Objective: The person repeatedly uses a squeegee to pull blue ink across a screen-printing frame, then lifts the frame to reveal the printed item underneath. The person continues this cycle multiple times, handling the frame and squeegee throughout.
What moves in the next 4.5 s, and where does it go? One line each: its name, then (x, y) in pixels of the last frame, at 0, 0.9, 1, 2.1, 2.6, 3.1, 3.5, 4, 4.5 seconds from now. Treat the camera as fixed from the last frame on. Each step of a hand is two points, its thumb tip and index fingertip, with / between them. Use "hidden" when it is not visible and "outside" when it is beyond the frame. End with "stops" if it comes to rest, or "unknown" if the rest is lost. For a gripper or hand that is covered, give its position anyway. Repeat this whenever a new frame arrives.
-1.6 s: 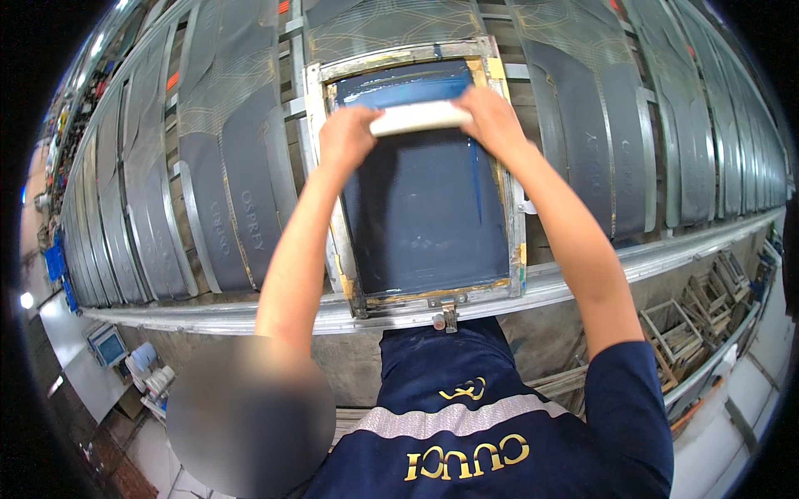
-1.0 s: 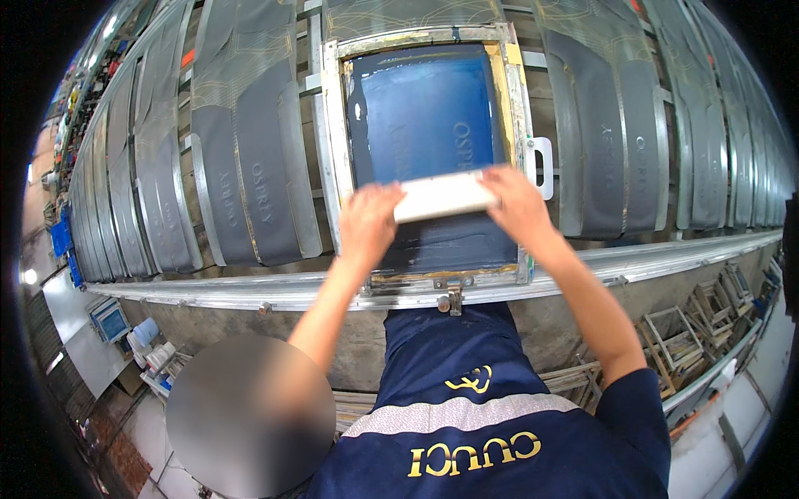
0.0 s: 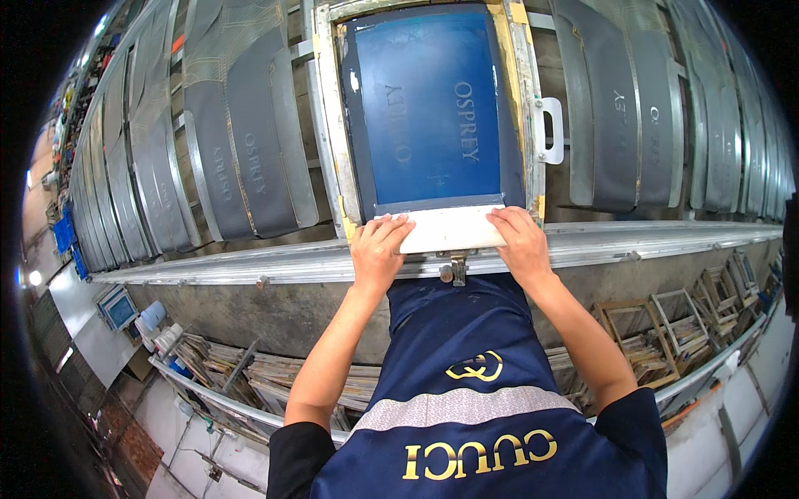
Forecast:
white squeegee: (452, 230) (439, 69) (446, 109) (384, 231) (284, 242) (284, 246) (253, 133) (240, 94) (258, 147)
screen-printing frame with blue mesh: (431, 122) (431, 122) (431, 122) (335, 143) (242, 169) (240, 172) (239, 172) (228, 167) (228, 167)
left hand: (393, 237)/(410, 218) (382, 84)/(390, 64) (386, 120)/(398, 101) (347, 250)/(353, 225) (258, 260)/(261, 239) (256, 255)/(259, 240) (225, 156)/(225, 137) (214, 121)/(216, 104) (230, 164)/(234, 147)
right hand: (503, 237)/(491, 213) (492, 78)/(484, 58) (498, 118)/(490, 97) (464, 71)/(466, 65) (335, 112)/(341, 105) (324, 110)/(332, 102) (323, 118)/(330, 110) (299, 111)/(295, 86) (294, 145)/(280, 130)

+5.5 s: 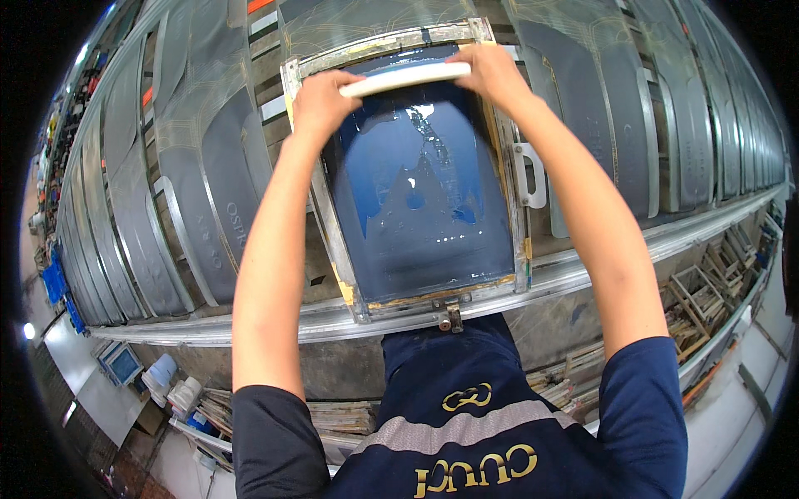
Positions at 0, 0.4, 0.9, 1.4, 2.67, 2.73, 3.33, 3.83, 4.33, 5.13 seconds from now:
white squeegee: (406, 79) (439, 258) (405, 101) (409, 99) (367, 286) (363, 288) (284, 301) (277, 276) (230, 169) (257, 170)
screen-printing frame with blue mesh: (415, 172) (415, 172) (415, 172) (415, 172) (308, 214) (303, 219) (248, 224) (229, 236) (241, 229) (225, 245)
left hand: (354, 103)/(357, 82) (385, 275)/(398, 254) (353, 128)/(359, 103) (358, 125)/(361, 101) (344, 305)/(346, 285) (326, 311)/(326, 291) (252, 324)/(253, 307) (249, 298)/(247, 281) (204, 197)/(202, 179) (229, 191)/(231, 176)
right hand: (457, 78)/(450, 64) (492, 260)/(481, 239) (459, 100)/(452, 85) (461, 101)/(454, 83) (460, 122)/(456, 117) (432, 132)/(429, 126) (311, 184)/(310, 177) (315, 175)/(317, 166) (327, 181)/(331, 172) (296, 155)/(283, 150)

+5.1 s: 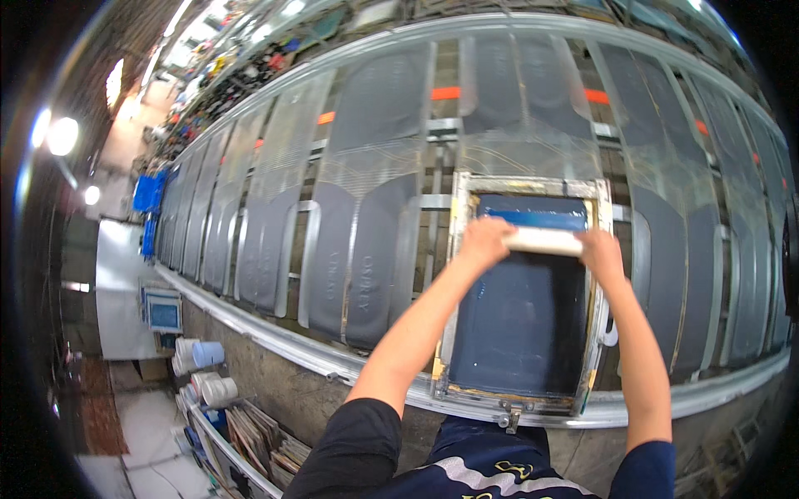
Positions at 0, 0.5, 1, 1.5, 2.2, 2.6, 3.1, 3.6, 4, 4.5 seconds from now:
white squeegee: (544, 241) (513, 372) (541, 203) (519, 365) (543, 199) (521, 354) (518, 378) (431, 365) (361, 350) (351, 357)
screen-printing frame with blue mesh: (522, 297) (522, 297) (522, 297) (522, 297) (522, 297) (522, 297) (526, 308) (418, 295) (342, 281) (341, 286)
left hand: (502, 244)/(511, 231) (467, 372)/(483, 359) (499, 209)/(507, 196) (470, 367)/(489, 356) (501, 205)/(505, 190) (472, 353)/(486, 343) (472, 380)/(485, 370) (392, 369)/(399, 356) (325, 349)/(337, 338) (316, 355)/(327, 346)
right hand: (587, 246)/(576, 236) (554, 385)/(548, 371) (579, 212)/(575, 196) (563, 381)/(559, 365) (583, 209)/(587, 202) (563, 371)/(561, 353) (613, 277)/(617, 269) (530, 263)/(532, 258) (433, 271)/(437, 267) (432, 263)/(436, 259)

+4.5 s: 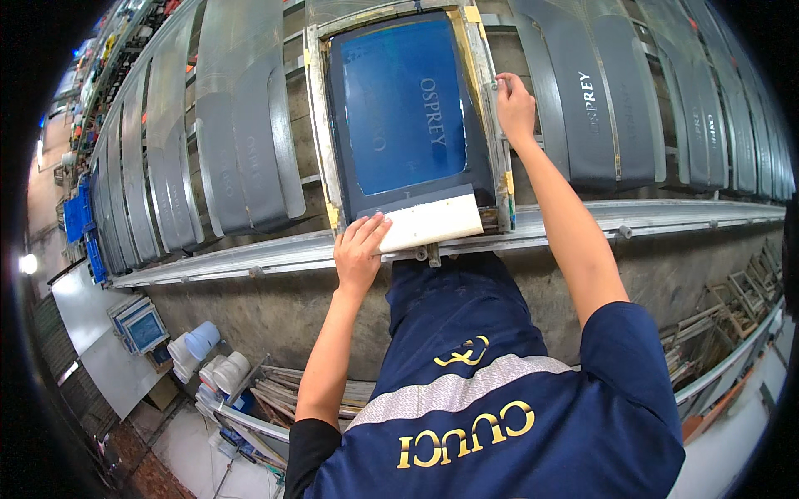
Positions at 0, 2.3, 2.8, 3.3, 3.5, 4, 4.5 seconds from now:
white squeegee: (424, 223) (405, 62) (419, 201) (397, 28) (406, 40) (426, 207) (427, 203)
left hand: (371, 244)/(388, 221) (359, 82)/(365, 66) (365, 209)/(379, 195) (352, 49)/(357, 39) (359, 57)/(364, 47) (376, 214)/(386, 203) (382, 221)/(388, 203)
right hand: (500, 80)/(499, 77) (454, 65)/(449, 54) (473, 198)/(463, 179) (445, 29)/(440, 20) (453, 39)/(447, 28) (476, 218)/(471, 191) (511, 67)/(511, 64)

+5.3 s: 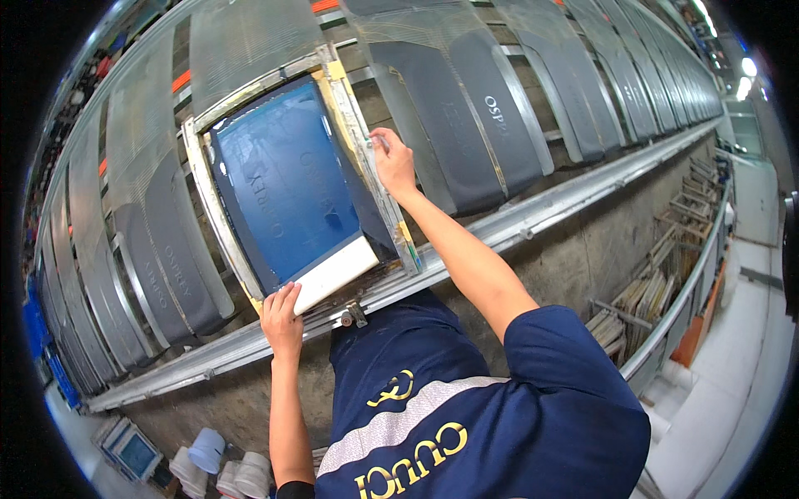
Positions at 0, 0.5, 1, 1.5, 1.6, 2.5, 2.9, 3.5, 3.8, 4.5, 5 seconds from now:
white squeegee: (331, 274) (342, 278) (279, 134) (275, 106) (281, 132) (274, 110) (302, 193) (289, 168) (276, 119) (296, 180) (333, 264)
left hand: (292, 310)/(296, 286) (298, 305)/(307, 283) (244, 164)/(250, 149) (244, 132)/(245, 122) (247, 151)/(252, 144) (242, 140)/(243, 121) (260, 212)/(269, 199) (248, 199)/(257, 177) (237, 148)/(245, 126) (257, 200)/(263, 188) (299, 291)/(301, 271)
right hand: (373, 138)/(372, 135) (375, 129)/(375, 125) (381, 140)/(382, 136) (317, 100)/(307, 85) (318, 119)/(311, 109) (311, 100)/(306, 89) (345, 174)/(331, 166) (336, 160)/(316, 143) (317, 113)/(302, 96) (338, 166)/(325, 155) (373, 180)/(379, 157)

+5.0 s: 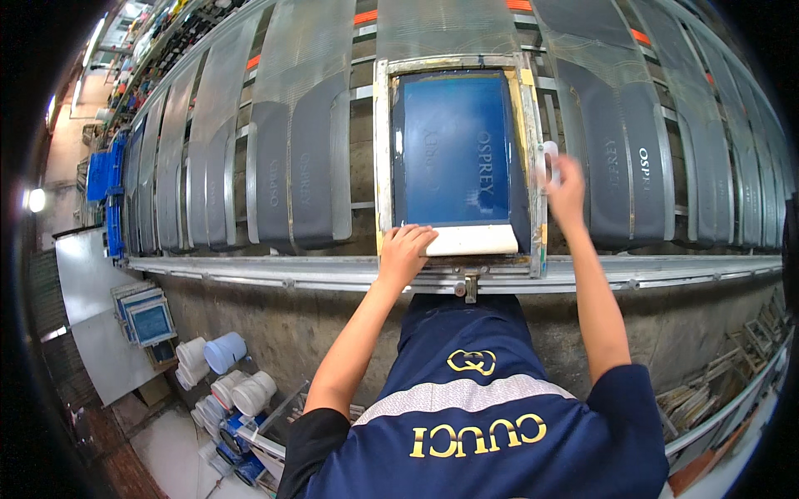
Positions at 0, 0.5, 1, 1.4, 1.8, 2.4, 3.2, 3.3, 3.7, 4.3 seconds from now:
white squeegee: (467, 240) (415, 242) (315, 247) (322, 245) (318, 249) (280, 255) (279, 272) (279, 271) (286, 273) (279, 277)
screen-printing frame with blue mesh: (457, 162) (398, 160) (303, 178) (309, 179) (310, 174) (306, 163) (309, 161) (307, 160) (304, 164) (299, 167)
left hand: (422, 250)/(434, 232) (382, 261)/(386, 237) (291, 260)/(295, 241) (292, 262)/(299, 242) (278, 262)/(290, 241) (263, 255)/(271, 240) (268, 263)/(270, 247) (270, 263)/(270, 247) (274, 265)/(273, 249) (273, 269)/(269, 252)
right hand: (535, 180)/(545, 163) (489, 124)/(492, 122) (368, 148)/(373, 142) (372, 151)/(379, 143) (360, 159)/(368, 151) (343, 162)/(349, 152) (343, 166)/(349, 152) (343, 166)/(348, 153) (345, 172)/(345, 161) (339, 179)/(341, 165)

